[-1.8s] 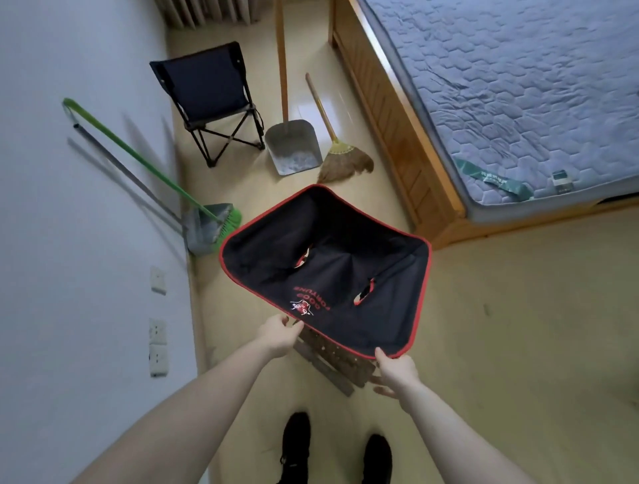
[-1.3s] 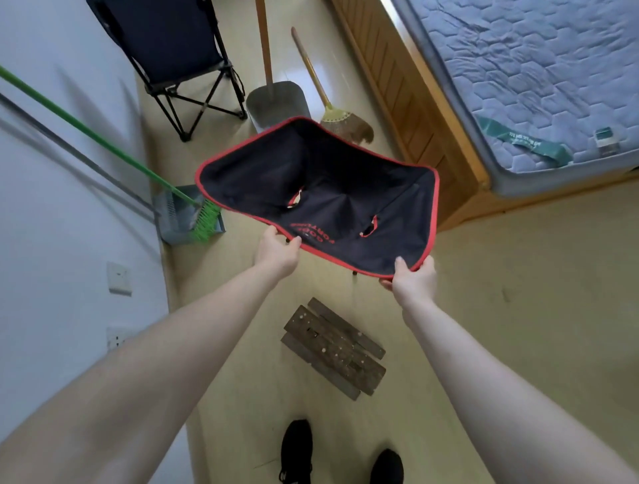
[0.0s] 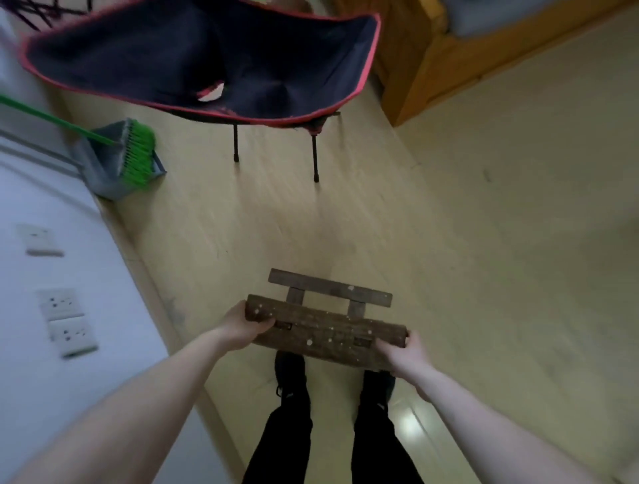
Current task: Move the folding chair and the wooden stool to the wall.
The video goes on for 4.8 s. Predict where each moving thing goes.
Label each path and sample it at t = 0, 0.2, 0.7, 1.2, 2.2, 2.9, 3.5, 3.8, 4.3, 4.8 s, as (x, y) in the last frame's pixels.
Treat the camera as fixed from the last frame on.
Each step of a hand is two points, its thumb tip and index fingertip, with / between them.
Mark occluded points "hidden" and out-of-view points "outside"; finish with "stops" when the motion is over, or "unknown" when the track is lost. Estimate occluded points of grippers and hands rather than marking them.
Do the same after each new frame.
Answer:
small wooden stool: (326, 329) (359, 408) outside outside hidden hidden hidden hidden outside outside
left hand: (275, 320)/(262, 312) (280, 396)/(257, 373) outside unknown
right hand: (375, 342)/(394, 336) (447, 432)/(472, 414) outside unknown

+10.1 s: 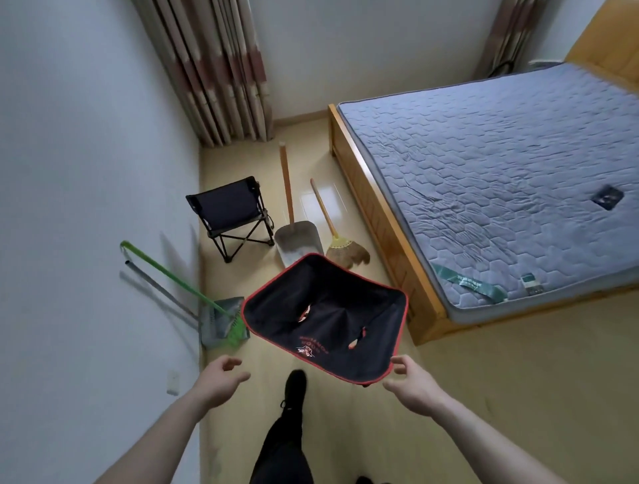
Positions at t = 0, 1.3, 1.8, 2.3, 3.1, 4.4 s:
black folding chair with red trim: (327, 317) (328, 323) (338, 302) (335, 321) (375, 373) outside
left hand: (249, 374)/(240, 365) (257, 311)/(252, 318) (272, 269)/(272, 271) (265, 274)/(264, 276) (316, 286)/(313, 286) outside
right hand: (383, 377)/(390, 359) (362, 362)/(368, 370) (399, 329)/(397, 322) (407, 352)/(407, 347) outside unknown

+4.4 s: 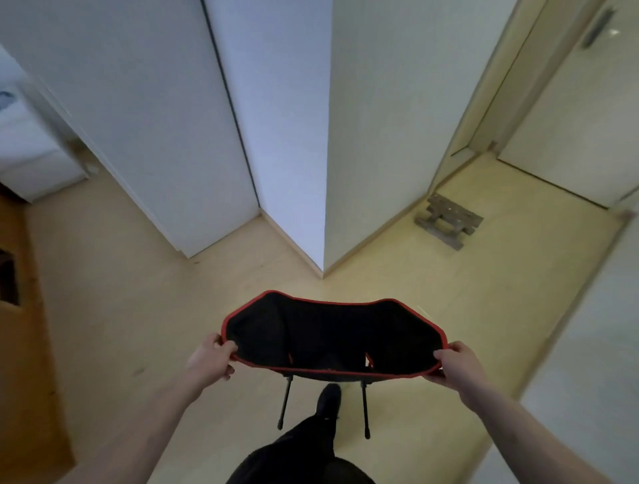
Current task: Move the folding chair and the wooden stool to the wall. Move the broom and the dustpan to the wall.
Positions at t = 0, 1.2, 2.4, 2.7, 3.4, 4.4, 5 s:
black folding chair with red trim: (332, 339) (500, 186) (496, 158) (491, 157) (476, 173) (480, 153) (480, 153)
left hand: (232, 345)/(229, 348) (415, 197)/(412, 198) (430, 163)/(427, 163) (425, 159)/(422, 159) (410, 186)/(404, 183) (423, 219)/(406, 213) (394, 366)/(362, 365)
right hand: (439, 359)/(437, 352) (566, 225)/(563, 224) (530, 217)/(529, 217) (516, 222)/(517, 221) (493, 234)/(492, 244) (443, 182)/(427, 183) (396, 283)/(369, 287)

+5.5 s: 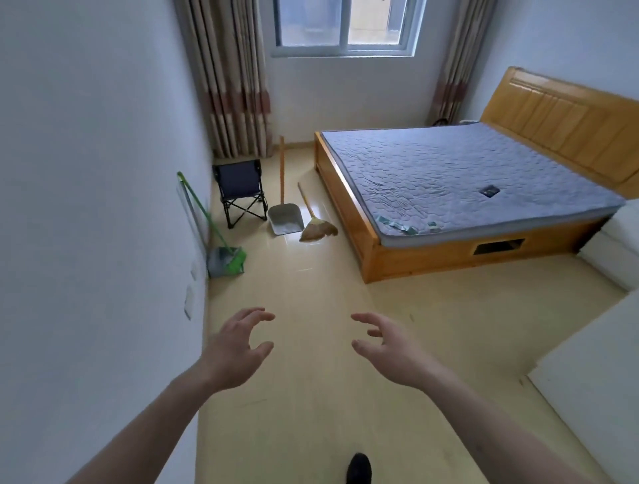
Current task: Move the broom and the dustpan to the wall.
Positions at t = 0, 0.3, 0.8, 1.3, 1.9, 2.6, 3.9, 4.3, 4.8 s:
green plastic broom: (218, 234) (218, 234) (218, 234) (218, 234) (218, 234) (218, 234) (221, 227) (225, 226) (227, 210)
left hand: (272, 341)/(274, 315) (280, 282)/(278, 262) (254, 240)/(249, 225) (220, 192)/(214, 183) (217, 161)/(212, 157) (200, 143)/(191, 143) (193, 168)/(197, 169) (204, 166)/(205, 167) (208, 132)/(208, 137)
right hand: (353, 337)/(351, 312) (361, 275)/(358, 256) (327, 218)/(322, 206) (276, 169)/(272, 160) (259, 145)/(256, 139) (240, 126)/(235, 123) (223, 143)/(221, 146) (227, 162)/(226, 166) (212, 156)/(208, 157)

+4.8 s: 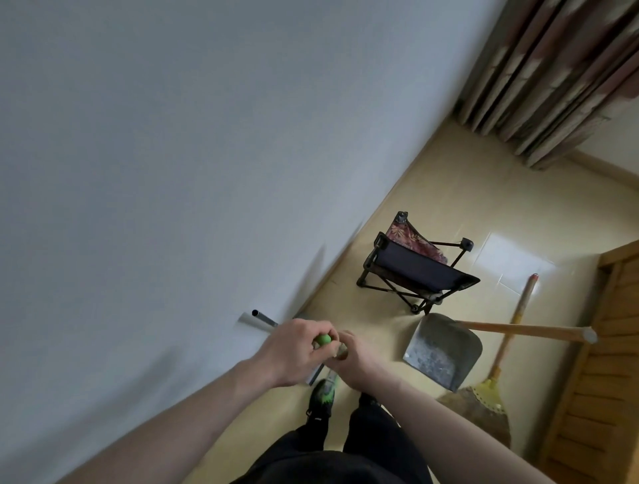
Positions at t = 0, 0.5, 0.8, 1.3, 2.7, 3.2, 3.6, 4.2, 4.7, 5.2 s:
green plastic broom: (326, 359) (368, 360) (373, 350) (352, 355) outside outside outside outside outside outside
blue-gray plastic dustpan with long handle: (285, 331) (301, 348) (304, 348) (303, 401) outside hidden hidden hidden hidden hidden
left hand: (339, 341)/(336, 344) (260, 326)/(258, 312) (257, 345)/(265, 342) (243, 449)/(257, 420) outside unknown
right hand: (324, 357)/(322, 340) (373, 353)/(371, 355) (379, 349)/(377, 352) (373, 362)/(373, 369) outside unknown

